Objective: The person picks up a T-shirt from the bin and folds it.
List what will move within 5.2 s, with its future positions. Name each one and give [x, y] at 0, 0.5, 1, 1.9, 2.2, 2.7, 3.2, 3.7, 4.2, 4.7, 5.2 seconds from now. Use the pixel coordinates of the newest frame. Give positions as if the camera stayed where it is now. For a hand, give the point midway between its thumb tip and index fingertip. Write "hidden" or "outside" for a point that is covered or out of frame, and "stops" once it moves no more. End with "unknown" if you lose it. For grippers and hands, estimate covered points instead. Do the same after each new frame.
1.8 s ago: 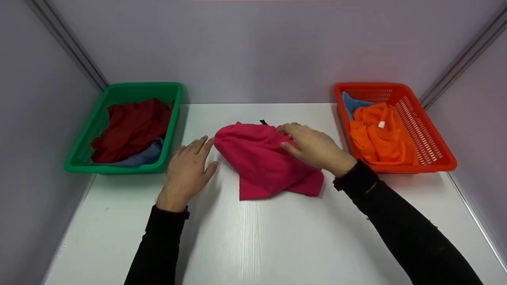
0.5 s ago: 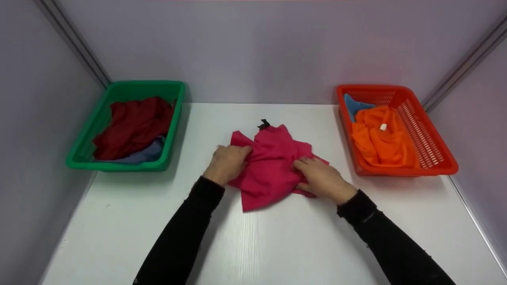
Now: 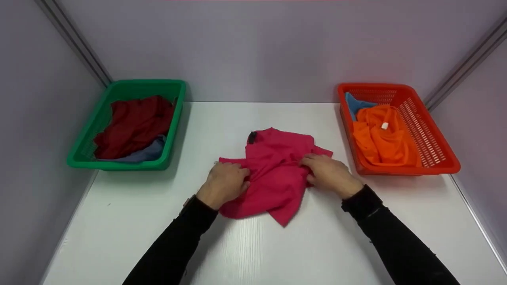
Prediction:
pink T-shirt: [273, 174] [277, 179] [276, 177] [271, 156] [274, 156] [274, 158] [272, 166] [269, 164] [270, 163] [272, 160] [277, 159]
left hand: [244, 181] [252, 183] [263, 166] [249, 164] [249, 164] [244, 157] [243, 154] [245, 157] [226, 167] [237, 155] [272, 153]
right hand: [302, 170] [295, 161] [282, 192] [269, 173] [252, 204] [261, 209] [254, 234] [273, 191] stops

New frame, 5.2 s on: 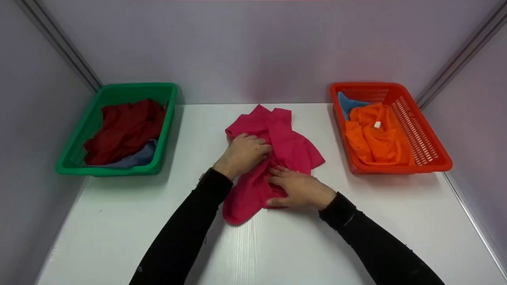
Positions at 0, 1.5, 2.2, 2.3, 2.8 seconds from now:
pink T-shirt: [270, 161] [266, 158] [267, 158] [267, 158] [256, 164]
left hand: [265, 154] [247, 163] [244, 165] [239, 167] [208, 168]

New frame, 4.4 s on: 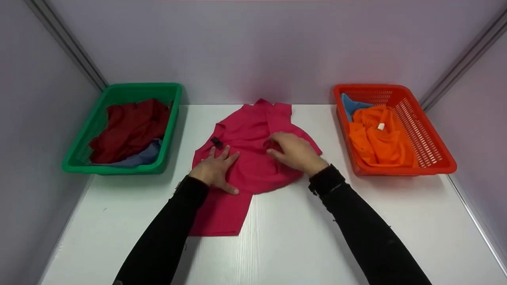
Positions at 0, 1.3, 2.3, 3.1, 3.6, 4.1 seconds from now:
pink T-shirt: [250, 158] [251, 154] [254, 157] [255, 158] [255, 169] [257, 169]
left hand: [236, 172] [220, 166] [220, 165] [220, 169] [221, 186] [234, 149]

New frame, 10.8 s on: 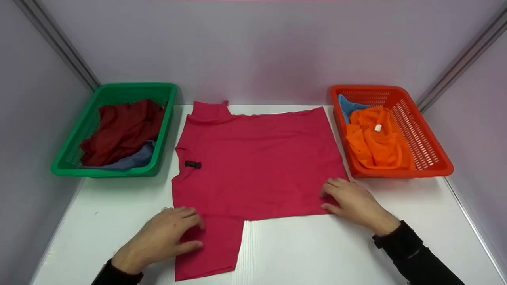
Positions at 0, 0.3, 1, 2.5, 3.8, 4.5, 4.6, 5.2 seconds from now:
pink T-shirt: [254, 169] [254, 170] [256, 167] [253, 162] [254, 161] [254, 165] [254, 167] [256, 184]
left hand: [200, 240] [204, 261] [193, 210] [183, 163] [212, 148] [224, 167] [224, 169] [225, 189]
right hand: [322, 204] [327, 211] [325, 195] [325, 186] [302, 176] [284, 174] [285, 175] [290, 193]

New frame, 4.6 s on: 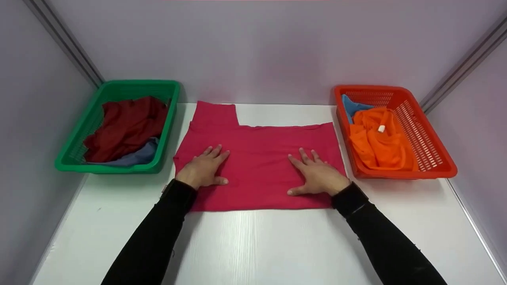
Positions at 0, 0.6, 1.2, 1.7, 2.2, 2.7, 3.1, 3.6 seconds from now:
pink T-shirt: [257, 166] [258, 182] [258, 199] [258, 208] stops
left hand: [226, 168] [228, 187] [225, 204] [224, 212] [220, 171] [220, 143] [220, 138] [209, 135]
right hand: [287, 174] [292, 192] [293, 210] [293, 218] [304, 171] [312, 156] [313, 158] [319, 158]

